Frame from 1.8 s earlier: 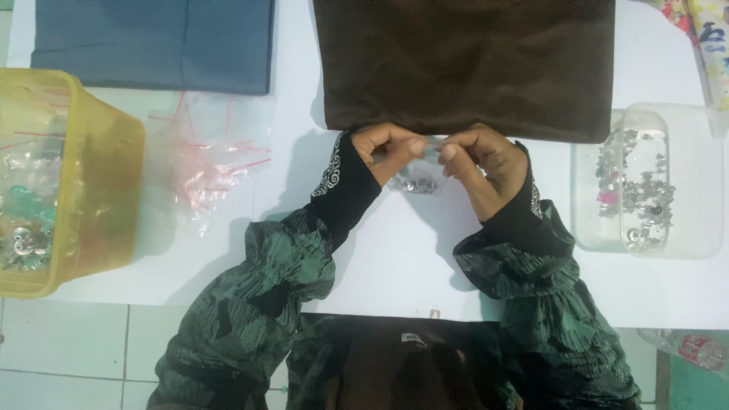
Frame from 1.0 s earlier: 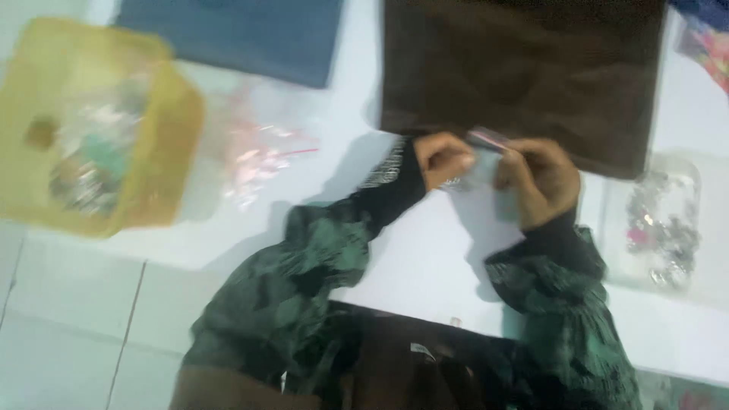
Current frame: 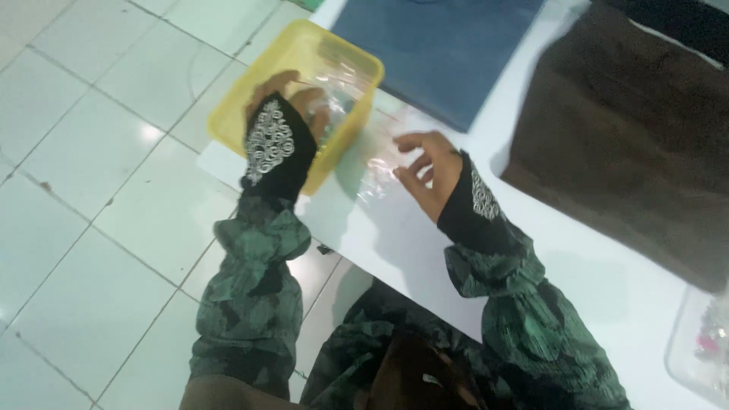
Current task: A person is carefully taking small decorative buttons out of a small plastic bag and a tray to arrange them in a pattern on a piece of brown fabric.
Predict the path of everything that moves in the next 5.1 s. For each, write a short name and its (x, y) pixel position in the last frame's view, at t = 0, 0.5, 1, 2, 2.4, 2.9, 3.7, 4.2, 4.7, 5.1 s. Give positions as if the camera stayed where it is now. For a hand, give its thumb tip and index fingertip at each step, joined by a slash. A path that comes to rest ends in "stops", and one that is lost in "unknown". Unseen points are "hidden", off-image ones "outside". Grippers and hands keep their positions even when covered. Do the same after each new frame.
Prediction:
bunch of small silver buttons: hidden hidden hidden hidden hidden outside (603, 284) (575, 264) (569, 264) (569, 260)
left hand: (321, 108)/(314, 90) (600, 277)/(633, 243) (695, 374)/outside (698, 370)/outside (695, 369)/outside (698, 370)/outside (607, 251)/(625, 254) (586, 249)/(593, 248) (576, 267)/(585, 253) (647, 343)/(700, 325)
right hand: (398, 168)/(398, 143) (630, 323)/(634, 311) outside outside (721, 357)/(725, 336) outside (617, 284)/(613, 276) (604, 267)/(601, 255) (601, 268)/(605, 259) outside

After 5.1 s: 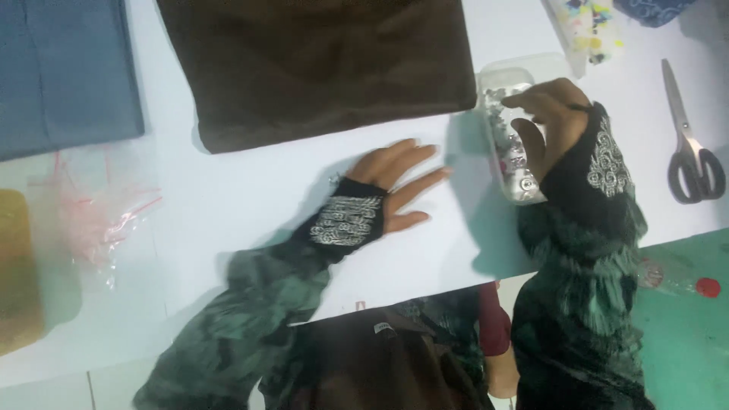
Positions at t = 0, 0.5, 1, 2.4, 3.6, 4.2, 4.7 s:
left hand: (429, 212)/(440, 172) (486, 227)/(513, 183) (487, 228)/(513, 183) (330, 207)/(327, 149) (330, 186)/(329, 170) (339, 181)/(336, 171) (332, 186)/(331, 168)
right hand: (516, 116)/(504, 108) (496, 136)/(493, 123) (514, 150)/(504, 134) (359, 172)/(352, 170) (357, 175)/(352, 162) (355, 185)/(351, 172) (367, 177)/(363, 161)

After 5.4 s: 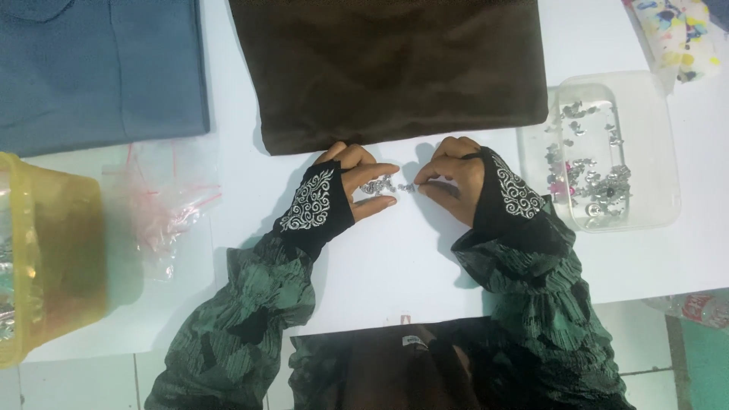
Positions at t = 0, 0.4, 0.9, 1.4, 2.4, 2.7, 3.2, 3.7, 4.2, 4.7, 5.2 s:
left hand: (391, 199)/(395, 171) (390, 198)/(395, 170) (391, 200)/(395, 171) (390, 198)/(393, 171) (390, 198)/(394, 171) (388, 198)/(392, 170) (389, 198)/(394, 171) (390, 199)/(394, 172) (389, 207)/(393, 159) (384, 202)/(387, 171) (382, 199)/(380, 174)
right hand: (424, 186)/(425, 181) (451, 192)/(451, 177) (412, 186)/(412, 177) (433, 173)/(429, 172) (439, 173)/(437, 171) (428, 196)/(431, 164) (426, 182)/(427, 175) (409, 189)/(411, 186) (402, 192)/(396, 173) (407, 182)/(407, 177) (410, 178)/(411, 174)

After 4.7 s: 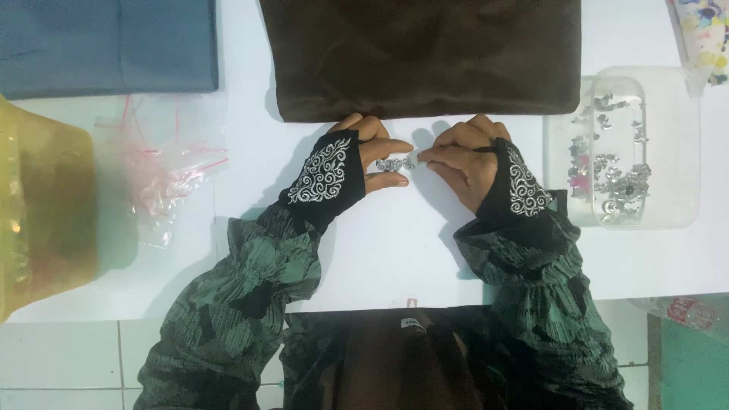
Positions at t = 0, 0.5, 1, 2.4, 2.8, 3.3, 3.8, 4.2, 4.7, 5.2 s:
left hand: (403, 182)/(408, 150) (401, 179)/(401, 152) (399, 176)/(396, 158) (405, 174)/(408, 157) (406, 180)/(409, 157) (401, 176)/(398, 158) (399, 178)/(396, 160) (400, 176)/(396, 160) (399, 178)/(394, 161) (395, 174)/(384, 161)
right hand: (429, 162)/(429, 158) (433, 159)/(434, 154) (416, 164)/(418, 158) (439, 162)/(440, 157) (441, 162)/(442, 158) (421, 168)/(420, 163) (416, 167)/(414, 164) (436, 161)/(435, 157) (429, 166)/(427, 162) (409, 164)/(407, 161)

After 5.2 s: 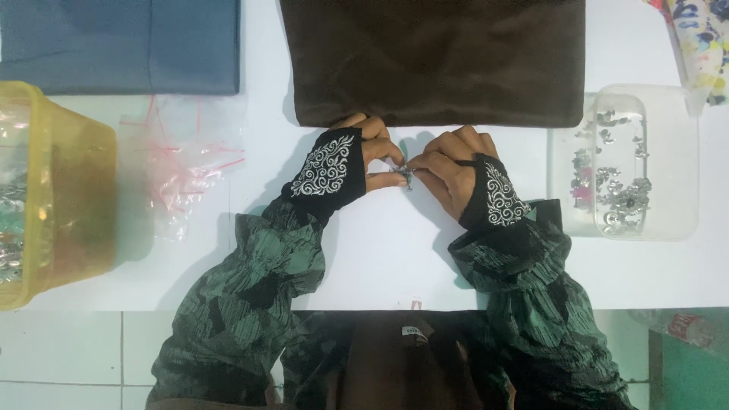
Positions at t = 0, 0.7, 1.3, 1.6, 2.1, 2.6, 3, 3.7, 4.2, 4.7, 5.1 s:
right hand: (419, 170)/(418, 166) (433, 169)/(432, 165) (419, 176)/(418, 171) (431, 171)/(431, 168) (418, 181)/(419, 175) (418, 180)/(415, 176) (435, 170)/(436, 165) (414, 180)/(414, 173) (425, 173)/(425, 170) (415, 172)/(414, 169) (421, 172)/(418, 168)

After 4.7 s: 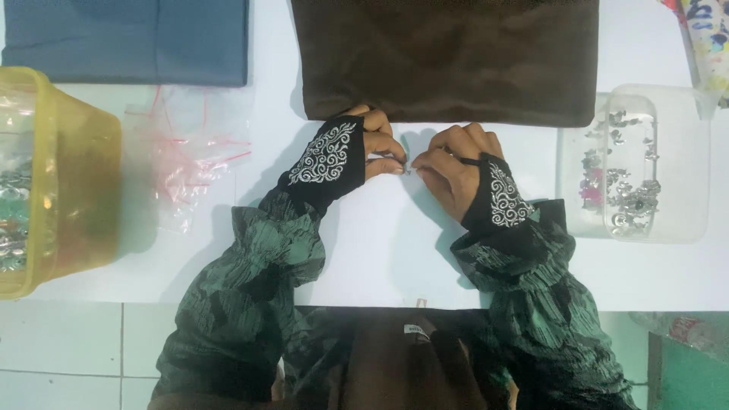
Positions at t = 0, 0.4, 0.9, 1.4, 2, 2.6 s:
bunch of small silver buttons: (408, 169) (412, 173) (420, 170) (448, 161) (435, 170) (435, 170)
left hand: (405, 166)/(399, 162) (405, 166)/(397, 164) (404, 166)/(396, 166) (415, 166)/(410, 165) (406, 149)/(412, 140) (404, 153)/(414, 146)
right hand: (424, 169)/(422, 166) (430, 169)/(427, 166) (434, 167)/(431, 164) (470, 165)/(462, 147) (463, 151)/(446, 148) (461, 145)/(446, 134)

